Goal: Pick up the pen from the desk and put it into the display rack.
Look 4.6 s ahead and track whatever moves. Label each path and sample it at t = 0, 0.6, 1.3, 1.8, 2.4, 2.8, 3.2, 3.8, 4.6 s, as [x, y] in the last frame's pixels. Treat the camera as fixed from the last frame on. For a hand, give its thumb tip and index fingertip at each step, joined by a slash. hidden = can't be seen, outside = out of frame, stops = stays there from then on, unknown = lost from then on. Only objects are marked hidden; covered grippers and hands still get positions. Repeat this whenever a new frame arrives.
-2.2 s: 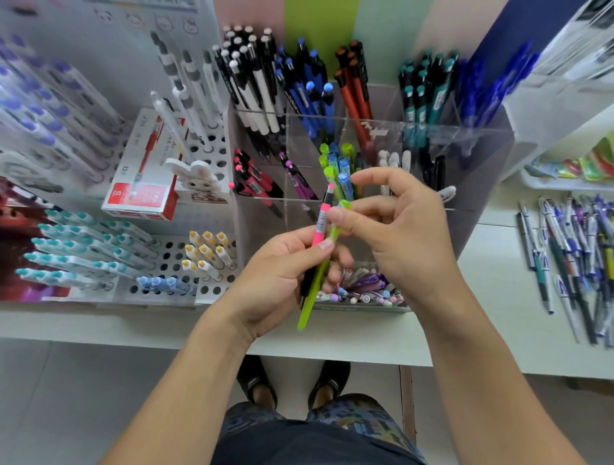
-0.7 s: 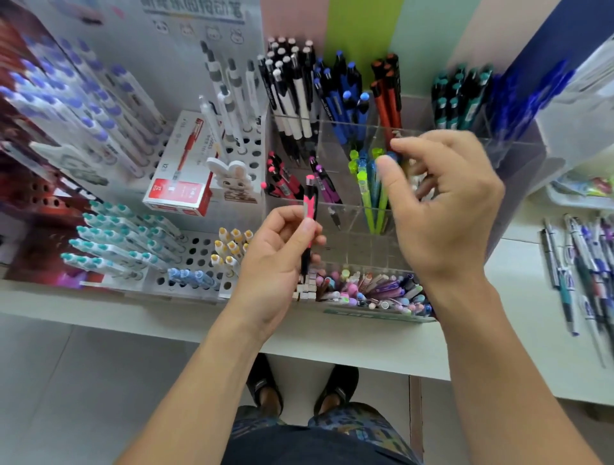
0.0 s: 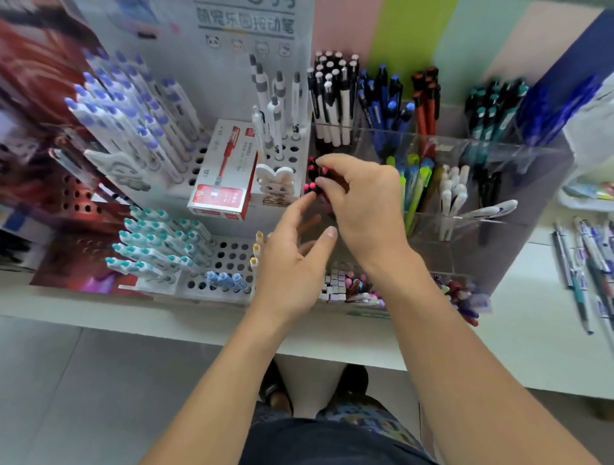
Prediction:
black capped pen: outside outside outside outside outside outside outside outside [524, 430]
pair of white pens with blue clips: hidden hidden hidden hidden [613, 291] outside outside [605, 310] [505, 372]
pair of dark blue-gray pens: hidden hidden hidden hidden hidden hidden outside outside [498, 373]
left hand: [329, 227]/[317, 188] [397, 252]/[405, 246] outside/[597, 310] outside/[588, 296] outside outside outside outside/[601, 295] [521, 377]/[514, 360]
right hand: [321, 174]/[319, 165] [453, 248]/[445, 245] outside outside outside outside outside outside [537, 381]/[536, 362]

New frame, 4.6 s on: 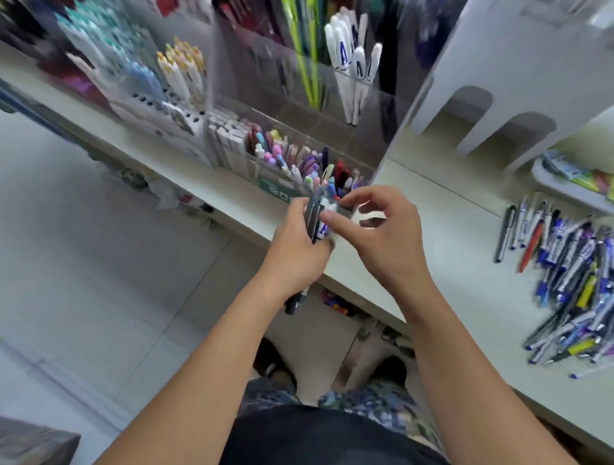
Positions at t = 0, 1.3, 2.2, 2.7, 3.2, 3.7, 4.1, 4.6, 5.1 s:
black capped pen: [305, 264] [386, 108] hidden hidden [348, 123] stops
pair of white pens with blue clips: [323, 225] [274, 112] [284, 101] [278, 87] outside [335, 24] [335, 24] [335, 24] hidden
pair of dark blue-gray pens: [313, 219] [274, 124] [282, 103] [279, 112] [264, 98] [266, 105] [293, 95] outside outside
white pen with blue clip: hidden [279, 147] [273, 147] [269, 147] [275, 88] [282, 93] [287, 97] [242, 98] [244, 108]
teal and black pen: hidden [289, 137] hidden hidden [282, 98] [285, 102] [293, 102] [253, 101] [261, 102]
left hand: [335, 235]/[331, 212] [298, 131]/[318, 118] [309, 120]/[315, 112] [306, 96]/[307, 119] [299, 83]/[310, 93] [297, 100]/[297, 96] [309, 113]/[299, 101] [273, 57]/[282, 80] [267, 79]/[289, 74]
right hand: [326, 215]/[339, 208] [404, 114]/[428, 90] [311, 98]/[311, 94] [321, 85]/[318, 82] outside [374, 22]/[377, 28] [301, 84]/[305, 95] outside outside

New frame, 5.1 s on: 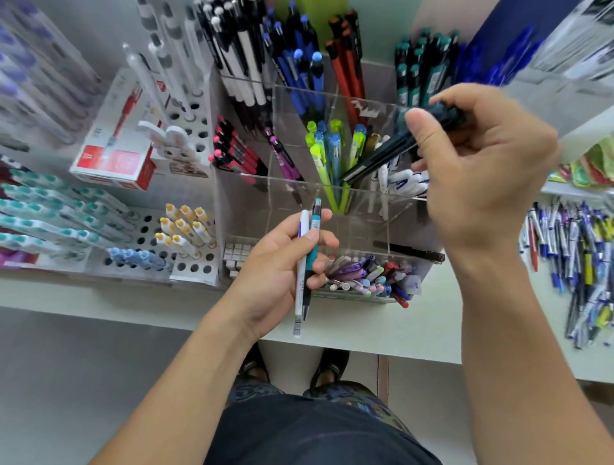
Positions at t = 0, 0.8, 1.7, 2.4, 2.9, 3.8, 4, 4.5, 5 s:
pair of dark blue-gray pens: [401, 144] [361, 153] [361, 153] [361, 153] hidden hidden hidden hidden hidden
white pen with blue clip: [301, 272] [313, 218] [447, 160] [397, 169] hidden hidden hidden hidden hidden
teal and black pen: [312, 254] [330, 209] [348, 219] [349, 200] [541, 83] hidden hidden hidden hidden
left hand: [318, 234]/[335, 216] [332, 216]/[335, 206] [379, 230]/[377, 185] [349, 205]/[374, 181] [398, 156]/[407, 131] [500, 256]/[513, 252] [502, 285]/[506, 280] [580, 302]/[538, 280] [596, 286]/[554, 268]
right hand: [419, 102]/[430, 107] [340, 176]/[354, 168] [486, 134]/[503, 134] [405, 181]/[412, 141] [570, 61]/[580, 60] [539, 203]/[528, 206] [536, 276]/[529, 280] outside outside

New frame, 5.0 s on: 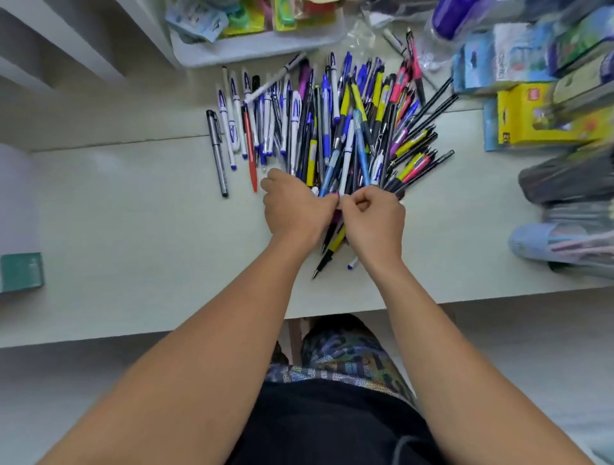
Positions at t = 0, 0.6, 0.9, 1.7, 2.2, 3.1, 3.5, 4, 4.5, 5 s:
slim black pens: hidden [279, 172] [257, 193] [211, 240] [166, 232] outside outside outside outside outside
yellow and black pen: [312, 161] [288, 158] [255, 174] [211, 230] [152, 226] outside outside outside outside outside
light blue pen: [331, 173] [293, 172] [266, 178] [227, 237] [175, 253] outside outside outside outside outside
white pen with blue clip: hidden [262, 230] [250, 243] [193, 296] [179, 291] outside outside outside outside hidden
left hand: [338, 192]/[286, 179] [291, 186]/[284, 193] [272, 205]/[272, 210] [246, 248]/[230, 248] [207, 224]/[197, 225] outside outside outside outside outside
right hand: [348, 196]/[345, 209] [318, 186]/[319, 203] [306, 188]/[305, 205] [223, 168]/[227, 157] [210, 144]/[202, 138] outside outside outside outside outside

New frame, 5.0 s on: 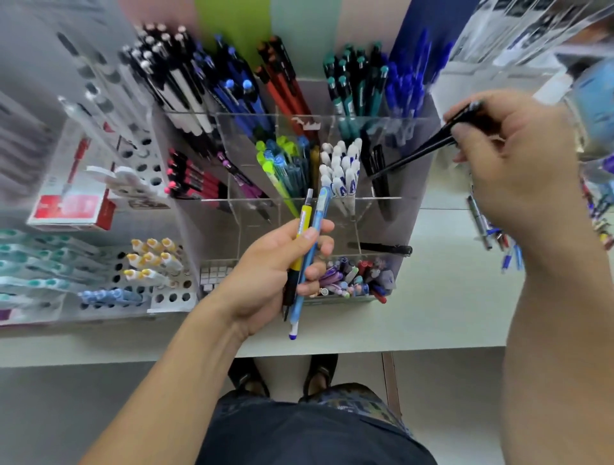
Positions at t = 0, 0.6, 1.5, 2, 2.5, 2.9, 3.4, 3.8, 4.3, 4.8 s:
slim black pens: [427, 147] [390, 168] [370, 170] [370, 170] [370, 170] [370, 170] [370, 170] hidden hidden hidden
yellow and black pen: [298, 254] [279, 258] [286, 232] [328, 178] [213, 237] stops
light blue pen: [308, 261] [290, 256] [289, 225] [242, 247] [171, 264] [169, 276] [245, 228] [307, 166] [286, 189] hidden
white pen with blue clip: hidden hidden [273, 242] [231, 258] [163, 273] [160, 291] [205, 265] [237, 233] [231, 219] [400, 139]
left hand: [321, 232]/[339, 229] [299, 238]/[316, 224] [299, 237]/[305, 225] [242, 218]/[259, 225] [167, 239]/[187, 240] [162, 249]/[183, 240] [219, 231]/[238, 237] [230, 198]/[263, 187] [234, 201]/[235, 191] [284, 207]/[283, 190]
right hand: [459, 124]/[443, 114] [403, 157]/[392, 155] [331, 178]/[341, 190] [358, 158]/[348, 149] [211, 227]/[205, 209] [206, 234]/[207, 221] [265, 191]/[256, 175] [319, 140]/[319, 109] [275, 151]/[281, 141] [429, 114]/[443, 94]

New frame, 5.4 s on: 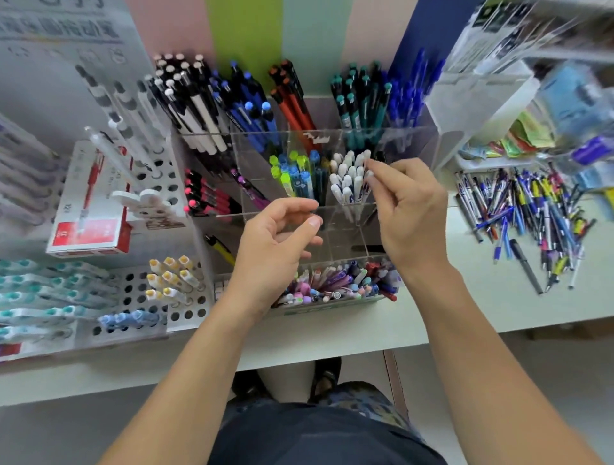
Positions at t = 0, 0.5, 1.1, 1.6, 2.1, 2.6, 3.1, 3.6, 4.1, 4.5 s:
bunch of assorted pens: [489, 213] [489, 213] [489, 213] [491, 215] [492, 225] [504, 250] [509, 258] [518, 256] [522, 256] [506, 254]
left hand: [312, 218]/[317, 204] [475, 264]/[482, 261] [502, 252]/[465, 238] [517, 229]/[473, 215] [498, 233]/[495, 236] [509, 258]/[512, 260] [520, 269]/[521, 269] [542, 249]/[532, 252] [537, 248]/[535, 249] [507, 234]/[513, 237]
right hand: [373, 173]/[370, 155] [494, 241]/[484, 257] [532, 270]/[549, 275] [539, 229]/[537, 234] [528, 237]/[526, 242] [518, 238]/[519, 245] [513, 213]/[507, 217] [519, 212]/[508, 220] [542, 201]/[510, 209] [573, 221]/[532, 217]

